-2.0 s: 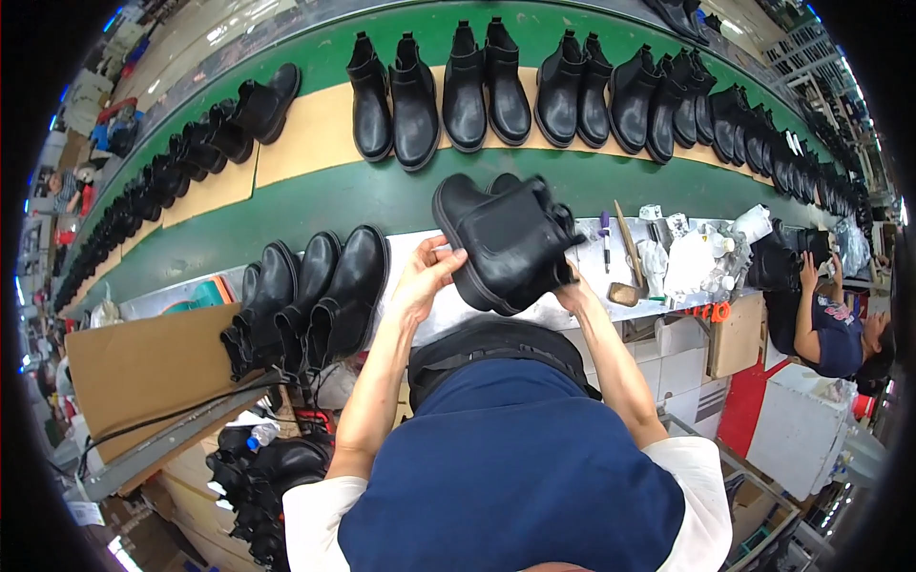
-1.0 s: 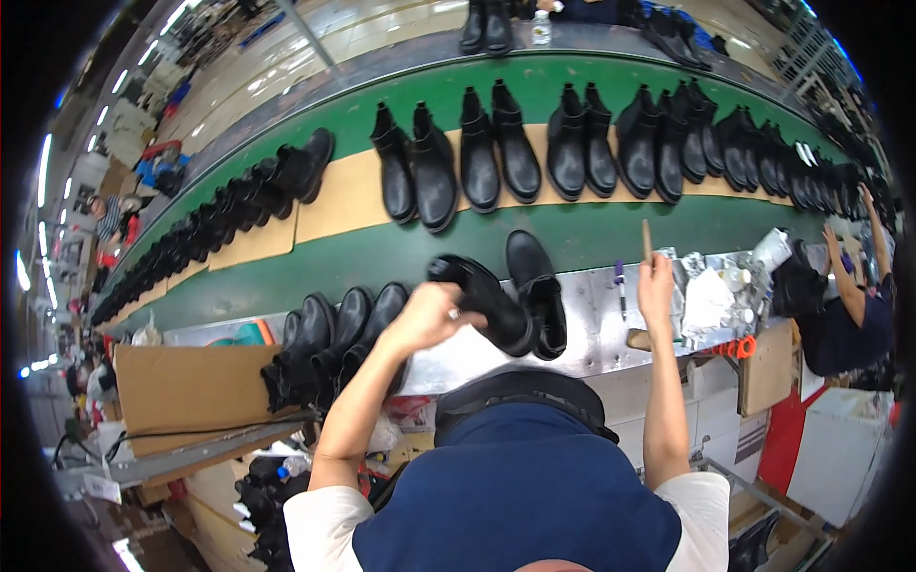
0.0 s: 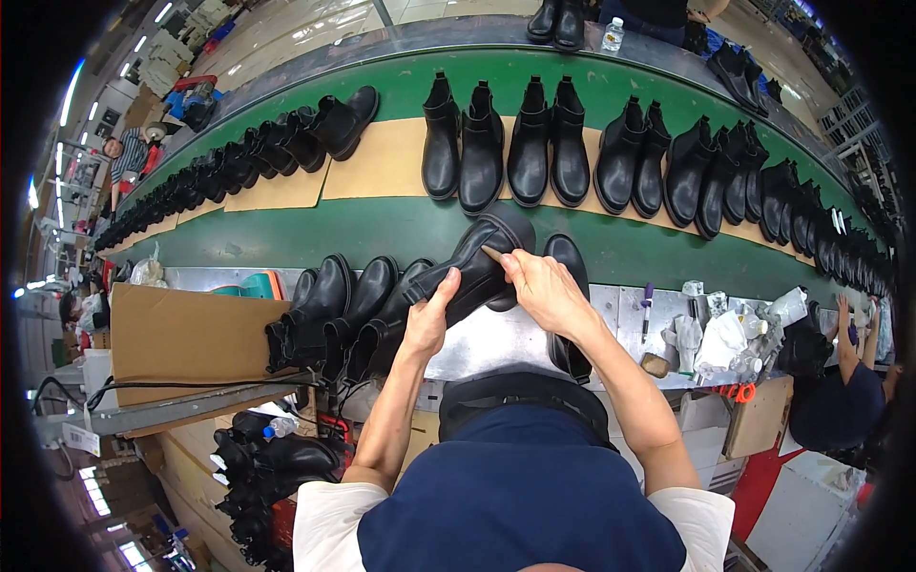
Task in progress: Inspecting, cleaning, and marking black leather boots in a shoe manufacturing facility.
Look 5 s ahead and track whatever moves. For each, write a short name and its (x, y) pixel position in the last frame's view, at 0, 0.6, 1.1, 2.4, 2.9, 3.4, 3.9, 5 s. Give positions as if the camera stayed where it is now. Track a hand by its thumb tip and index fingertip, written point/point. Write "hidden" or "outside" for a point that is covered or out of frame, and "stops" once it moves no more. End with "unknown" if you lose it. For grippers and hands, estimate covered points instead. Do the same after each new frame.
black leather ankle boot: (469, 265) (476, 260) (475, 281) (513, 280) stops
black leather ankle boot: (568, 293) (568, 293) (568, 293) (531, 340) (532, 341) (534, 338) (537, 337) (559, 313)
pointed wooden stick: (512, 266) (519, 266) (601, 312) (557, 381) (557, 383) (557, 382) (554, 379) (670, 335)
left hand: (454, 273)/(464, 266) (457, 265)/(470, 257) (458, 336)/(468, 320) (522, 319)/(530, 329) (525, 323)/(532, 333) (528, 322)/(536, 330) (526, 324)/(534, 334) (526, 358)/(535, 334)
right hand: (509, 256)/(518, 274) (515, 257)/(526, 273) (591, 313)/(594, 300) (538, 379)/(556, 384) (538, 385)/(557, 385) (537, 381)/(554, 386) (531, 380)/(551, 381) (667, 330)/(674, 326)

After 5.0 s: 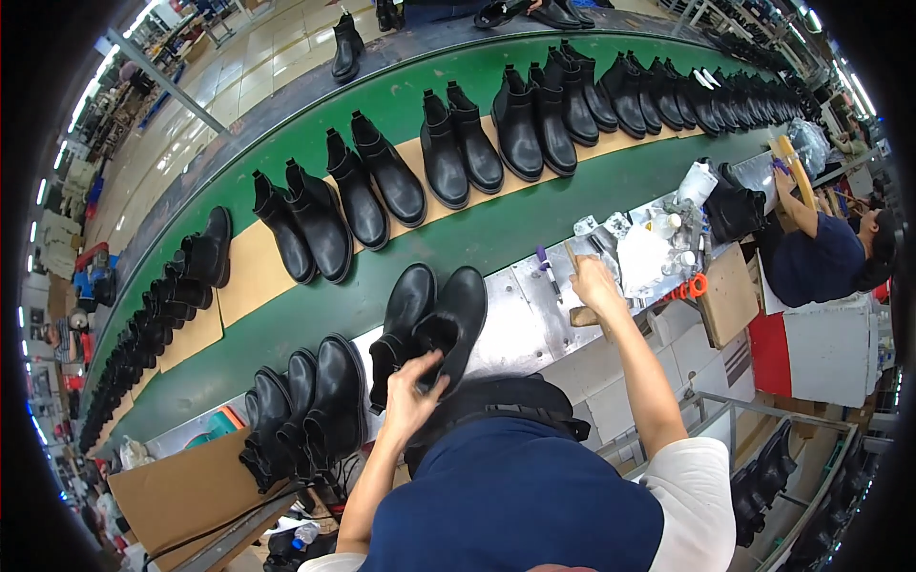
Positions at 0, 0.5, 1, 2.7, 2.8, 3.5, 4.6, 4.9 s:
black leather ankle boot: (404, 326) (404, 326) (406, 317) (214, 255) stops
black leather ankle boot: (452, 326) (446, 339) (451, 334) (240, 235) stops
black leather ankle boot: (321, 222) (321, 222) (321, 222) (295, 236) (294, 238) (374, 317) (367, 322) (381, 319)
black leather ankle boot: (285, 229) (285, 229) (285, 229) (265, 230) (270, 240) (429, 313) (407, 308) (432, 291)
small brown block: (582, 316) (578, 315) (586, 273) stops
left hand: (444, 382)/(440, 357) (378, 393)/(365, 375) (433, 369)/(412, 343) (292, 199)/(284, 200) (288, 205)/(283, 203) (404, 363)/(404, 352) (361, 326)/(403, 310) (360, 335)/(382, 321)
right hand: (574, 278)/(579, 270) (580, 330)/(596, 308) (580, 285)/(599, 276) (499, 377)/(497, 329) (498, 378)/(496, 330) (483, 323)/(480, 318) (459, 271)/(449, 264) (466, 262)/(442, 276)

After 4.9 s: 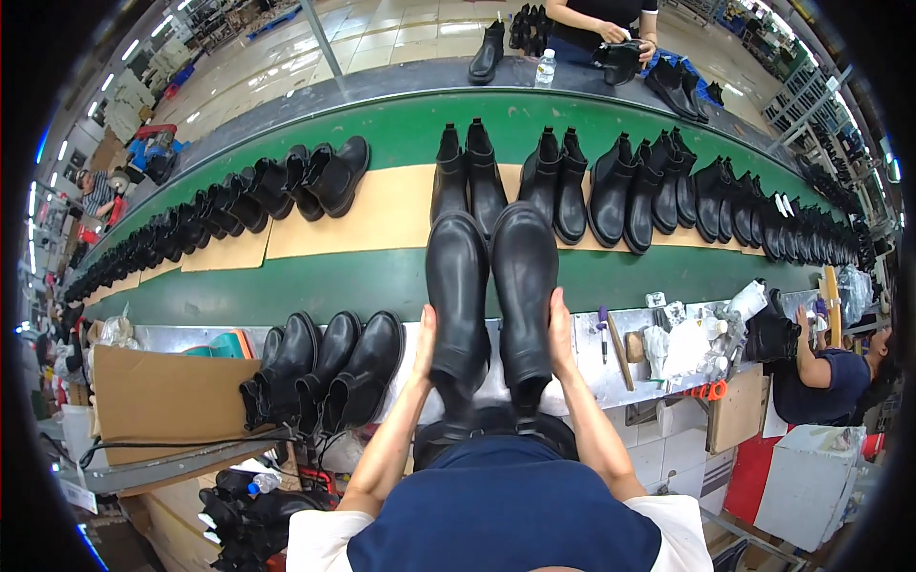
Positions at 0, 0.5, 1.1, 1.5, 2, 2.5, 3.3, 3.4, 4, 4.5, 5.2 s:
black leather ankle boot: (457, 307) (448, 330) (470, 291) (466, 258) (464, 290) (449, 350) (447, 344) (450, 343) (463, 321) (456, 303) (466, 286)
black leather ankle boot: (525, 303) (553, 319) (546, 282) (518, 247) (517, 280) (518, 341) (547, 347) (544, 343) (508, 322) (509, 298) (504, 339)
left hand: (428, 314)/(450, 311) (448, 320)/(478, 317) (436, 303)/(456, 281) (432, 285)/(465, 287) (430, 311)/(463, 306) (467, 335)/(422, 309) (442, 303)/(484, 298) (439, 305)/(481, 302) (436, 322)/(462, 321) (428, 308)/(452, 301) (498, 285)/(504, 285)
right hand: (560, 291)/(530, 294) (573, 289)/(534, 299) (573, 295)/(548, 285) (551, 271)/(536, 278) (550, 296)/(527, 298) (506, 320)/(530, 307) (557, 309)/(510, 311) (561, 298)/(515, 308) (538, 320)/(512, 324) (543, 301)/(525, 298) (624, 335)/(629, 327)

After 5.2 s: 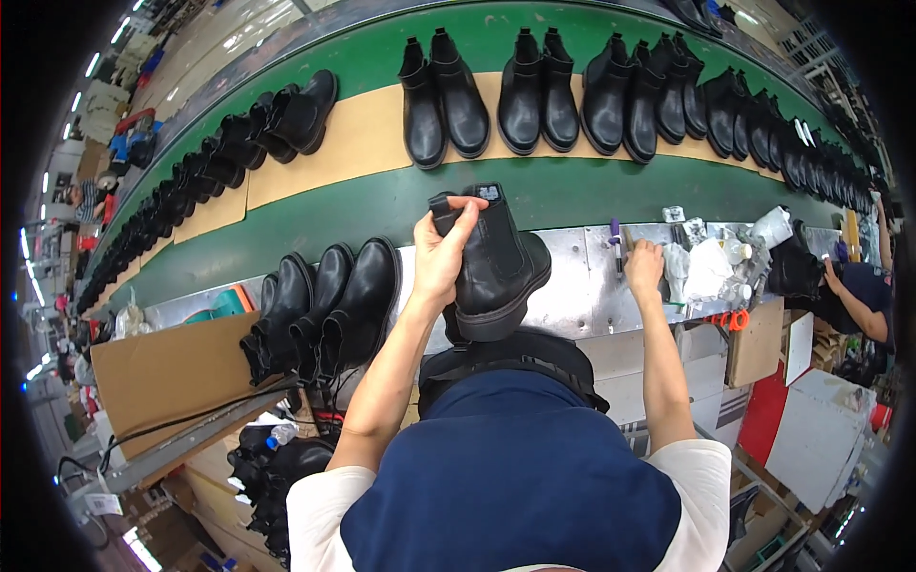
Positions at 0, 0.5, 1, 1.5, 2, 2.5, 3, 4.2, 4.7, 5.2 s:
black leather ankle boot: (447, 214) (447, 214) (447, 214) (447, 214) (447, 214) (447, 214) (450, 262) (428, 223) (439, 223) (436, 223)
black leather ankle boot: (497, 266) (502, 270) (502, 272) (503, 274) (507, 276) (514, 278) (538, 265) stops
pointed wooden stick: (634, 260) (545, 305) (545, 306) (547, 308) (567, 312) (578, 310) (585, 283) (462, 227) (471, 228) (478, 225)
left hand: (474, 208)/(483, 207) (491, 223)/(499, 223) (485, 224)/(496, 229) (488, 226)/(499, 229) (492, 229)/(501, 232) (499, 231)/(510, 233) (443, 347)/(456, 333) (400, 219)/(411, 212) (411, 224)/(422, 218) (405, 221)/(420, 214)
right hand: (634, 254)/(639, 246) (520, 302)/(533, 306) (514, 311)/(527, 310) (513, 307)/(527, 312) (517, 312)/(534, 310) (529, 314)/(543, 308) (572, 263)/(566, 268) (460, 217)/(465, 235) (468, 217)/(479, 240) (476, 216)/(484, 232)

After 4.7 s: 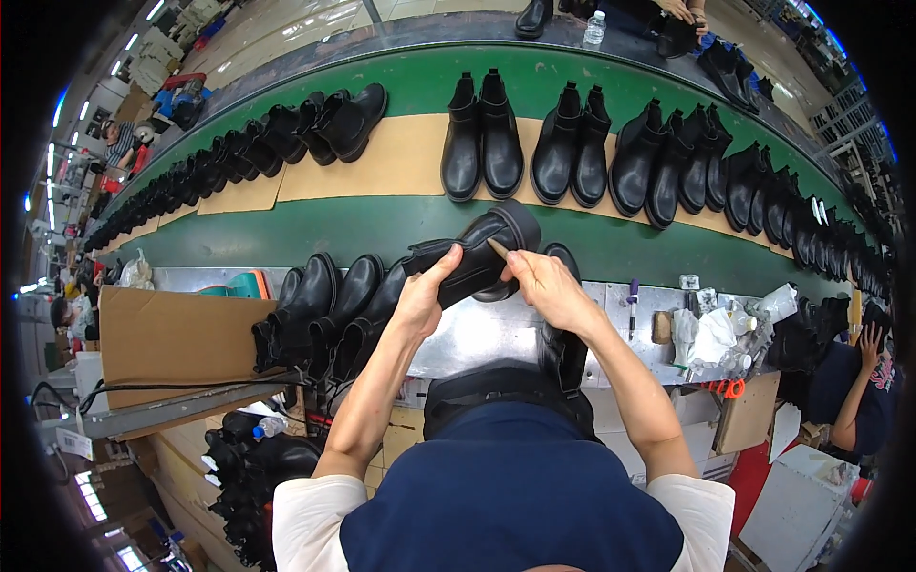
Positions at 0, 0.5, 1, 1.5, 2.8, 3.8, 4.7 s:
black leather ankle boot: (474, 255) (472, 254) (477, 254) (472, 255) (474, 293) (469, 276) (371, 123)
black leather ankle boot: (564, 315) (564, 315) (564, 315) (564, 315) (564, 315) (514, 277) (404, 114)
pointed wooden stick: (515, 266) (522, 263) (523, 265) (521, 266) (577, 326) (640, 310) (641, 320)
left hand: (454, 250)/(465, 247) (450, 246)/(463, 243) (452, 247)/(470, 244) (448, 249)/(467, 245) (452, 383)/(453, 354) (473, 284)/(457, 296) (471, 103)/(453, 103)
right hand: (511, 255)/(513, 278) (517, 255)/(520, 272) (506, 264)/(525, 265) (510, 261)/(527, 268) (567, 334)/(571, 324) (628, 318)/(635, 299) (828, 234)/(815, 96)

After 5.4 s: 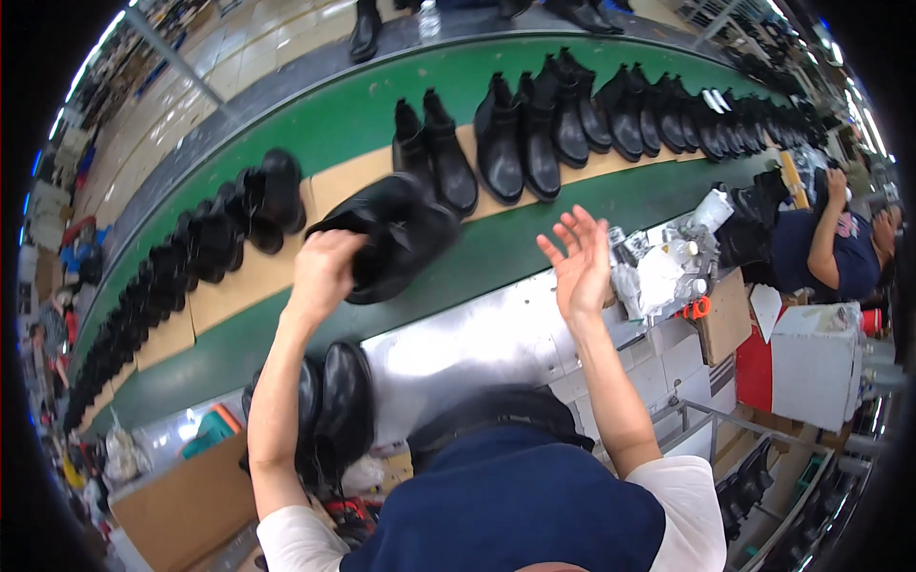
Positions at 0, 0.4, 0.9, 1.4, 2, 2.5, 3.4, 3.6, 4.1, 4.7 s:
black leather ankle boot: (369, 222) (416, 352) (462, 338) (392, 289) (386, 346) (413, 326) (389, 274) (394, 282) (376, 309) (377, 304)
black leather ankle boot: (408, 253) (472, 326) (459, 287) (423, 333) (480, 328) (466, 320) (427, 285) (437, 293) (486, 346) (483, 345)
left hand: (353, 260)/(362, 246) (417, 373)/(406, 358) (368, 347)/(421, 343) (382, 325)/(420, 320) (375, 328)/(413, 325) (369, 335)/(380, 317) (369, 311)/(403, 315) (372, 319)/(404, 320) (358, 350)/(391, 348) (427, 348)/(352, 318)
right hand: (599, 228)/(569, 212) (475, 306)/(498, 286) (503, 293)/(480, 319) (484, 269)/(461, 271) (498, 271)/(460, 298) (500, 274)/(495, 268) (487, 253)/(470, 268) (490, 259)/(469, 272) (513, 335)/(508, 325) (563, 298)/(565, 296)

